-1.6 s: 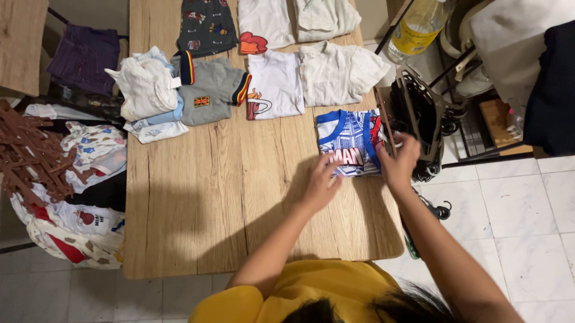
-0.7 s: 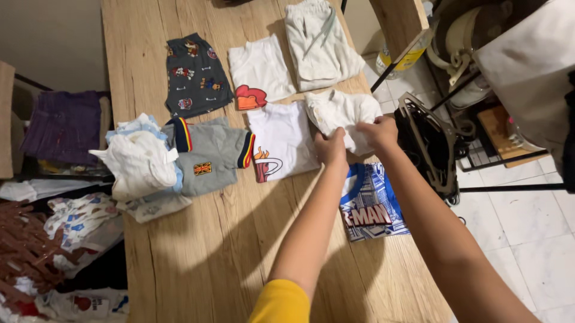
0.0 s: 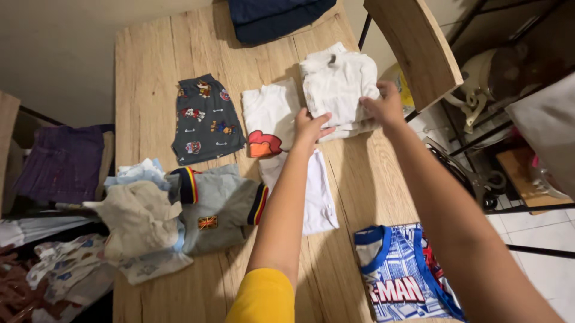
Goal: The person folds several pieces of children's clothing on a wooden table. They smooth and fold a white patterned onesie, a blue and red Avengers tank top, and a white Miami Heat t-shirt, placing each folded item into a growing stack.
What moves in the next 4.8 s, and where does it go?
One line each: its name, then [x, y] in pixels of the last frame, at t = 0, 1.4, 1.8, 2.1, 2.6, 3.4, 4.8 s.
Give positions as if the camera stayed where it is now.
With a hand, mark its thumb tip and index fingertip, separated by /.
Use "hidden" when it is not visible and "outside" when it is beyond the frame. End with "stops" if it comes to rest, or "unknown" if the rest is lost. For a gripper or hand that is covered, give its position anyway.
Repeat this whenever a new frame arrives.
blue and red Spider-Man tank top: [406, 272] [399, 211] [384, 195] [402, 225] stops
folded off-white onesie: [340, 88] [377, 122] stops
left hand: [330, 114]/[322, 103] [347, 253]/[334, 222] [347, 253]/[331, 223] [343, 269]/[333, 235] outside outside outside
right hand: [360, 98]/[377, 81] [369, 228]/[375, 201] [358, 206]/[361, 180] [353, 255]/[356, 226] outside outside outside

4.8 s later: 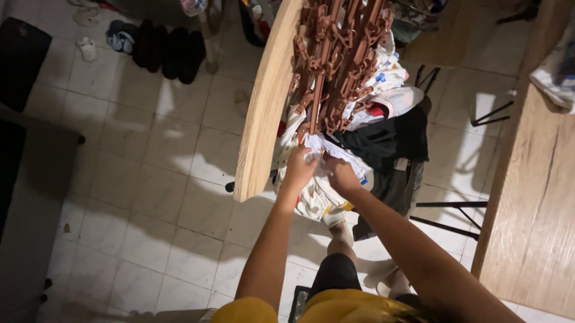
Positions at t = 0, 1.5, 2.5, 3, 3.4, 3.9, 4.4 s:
white Miami Heat shorts: [334, 157] [351, 195] [453, 222] outside outside outside outside
left hand: [317, 158]/[310, 149] [340, 103]/[318, 102] [416, 219]/[426, 193] outside outside unknown
right hand: [331, 174]/[324, 169] [365, 250]/[363, 248] [518, 244]/[520, 244] outside outside outside outside

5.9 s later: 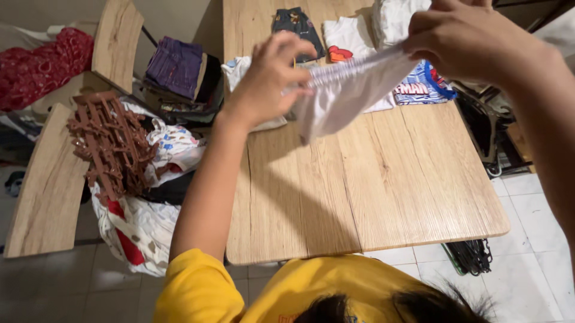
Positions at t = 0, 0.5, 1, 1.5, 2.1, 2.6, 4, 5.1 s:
white Miami Heat shorts: [346, 92] [377, 69] [352, 124] [369, 115] [355, 101] [350, 90] [349, 181] [354, 176]
left hand: [308, 93]/[305, 84] [297, 64]/[293, 47] [327, 78]/[334, 69] [307, 81]/[327, 78] [313, 86]/[317, 86] [289, 85]/[294, 70] [325, 187]/[320, 179] [324, 172]/[318, 172]
right hand: [419, 57]/[405, 52] [440, 47]/[437, 38] [427, 98]/[411, 107] [433, 77]/[435, 63] [417, 72]/[427, 57] [414, 39]/[419, 31] [396, 184]/[394, 189] [395, 174]/[394, 161]

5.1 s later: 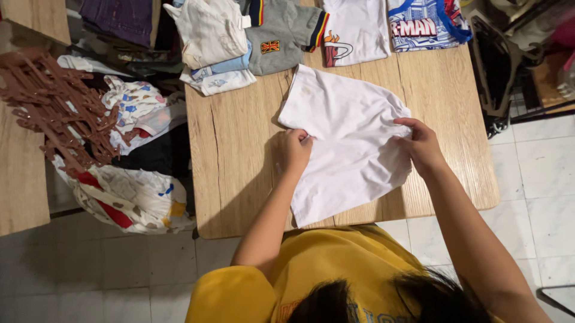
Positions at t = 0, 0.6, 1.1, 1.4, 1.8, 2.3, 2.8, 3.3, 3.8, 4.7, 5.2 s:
white Miami Heat shorts: [346, 144] [335, 146] [336, 145] [340, 146] [335, 144] [334, 146] [332, 146] [331, 146] [322, 147] [318, 140] [316, 144]
left hand: [311, 138]/[305, 138] [296, 134]/[288, 133] [300, 113]/[286, 74] [303, 105]/[300, 89] [292, 164]/[298, 144] [291, 152]/[277, 144] [303, 183]/[291, 174] [305, 191]/[301, 190] [308, 190]/[298, 182] [299, 188]/[293, 189] [296, 182]/[278, 173]
right hand: [395, 140]/[395, 123] [396, 116]/[412, 101] [379, 104]/[381, 95] [388, 98]/[386, 90] [394, 150]/[390, 136] [404, 137]/[415, 123] [325, 181]/[317, 170] [291, 133]/[272, 124] [276, 132]/[277, 131] [281, 108]/[266, 125] [275, 123]/[272, 129]

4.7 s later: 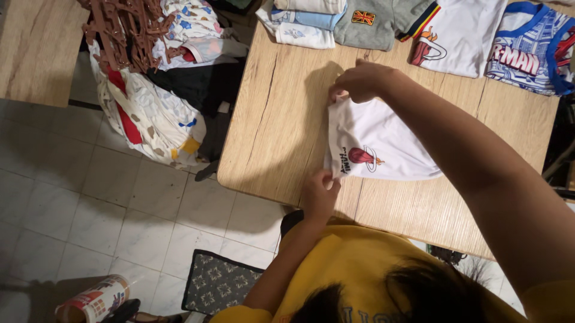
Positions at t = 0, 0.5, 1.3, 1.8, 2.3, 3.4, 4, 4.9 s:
white Miami Heat shorts: [382, 142] [379, 145] [386, 141] [394, 139] [396, 140] [476, 60] outside outside
left hand: [340, 180]/[331, 179] [341, 174]/[326, 157] [343, 182]/[336, 160] [349, 177]/[336, 152] [349, 174]/[345, 166] outside [546, 47]/[530, 24] [534, 165]/[565, 108]
right hand: [358, 93]/[332, 103] [343, 105]/[336, 110] [359, 97]/[350, 103] [369, 92]/[356, 97] [370, 95]/[361, 100] outside outside outside

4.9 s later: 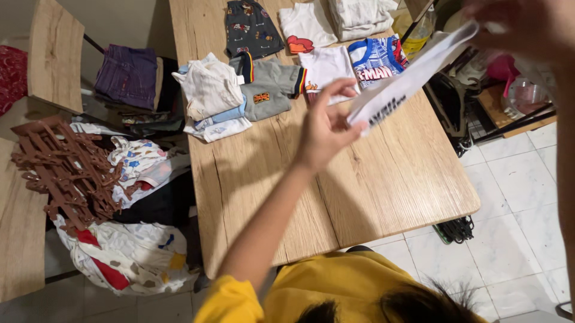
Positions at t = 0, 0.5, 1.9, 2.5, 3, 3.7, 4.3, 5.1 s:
white Miami Heat shorts: [409, 81] [334, 162] [318, 178] [319, 177] [317, 176] [310, 148] [315, 54] [315, 56]
left hand: [364, 127]/[351, 91] [323, 224]/[315, 220] [303, 154]/[301, 156] [320, 139]/[323, 121] [318, 140]/[317, 130] [313, 114]/[313, 101] [281, 38]/[278, 16] [298, 46]/[299, 27]
right hand: [465, 36]/[466, 8] [267, 158]/[240, 158] [344, 150]/[351, 140] [331, 121]/[332, 114] [334, 130]/[334, 126] [328, 109]/[328, 103] [344, 85]/[340, 77] [341, 45]/[337, 41]

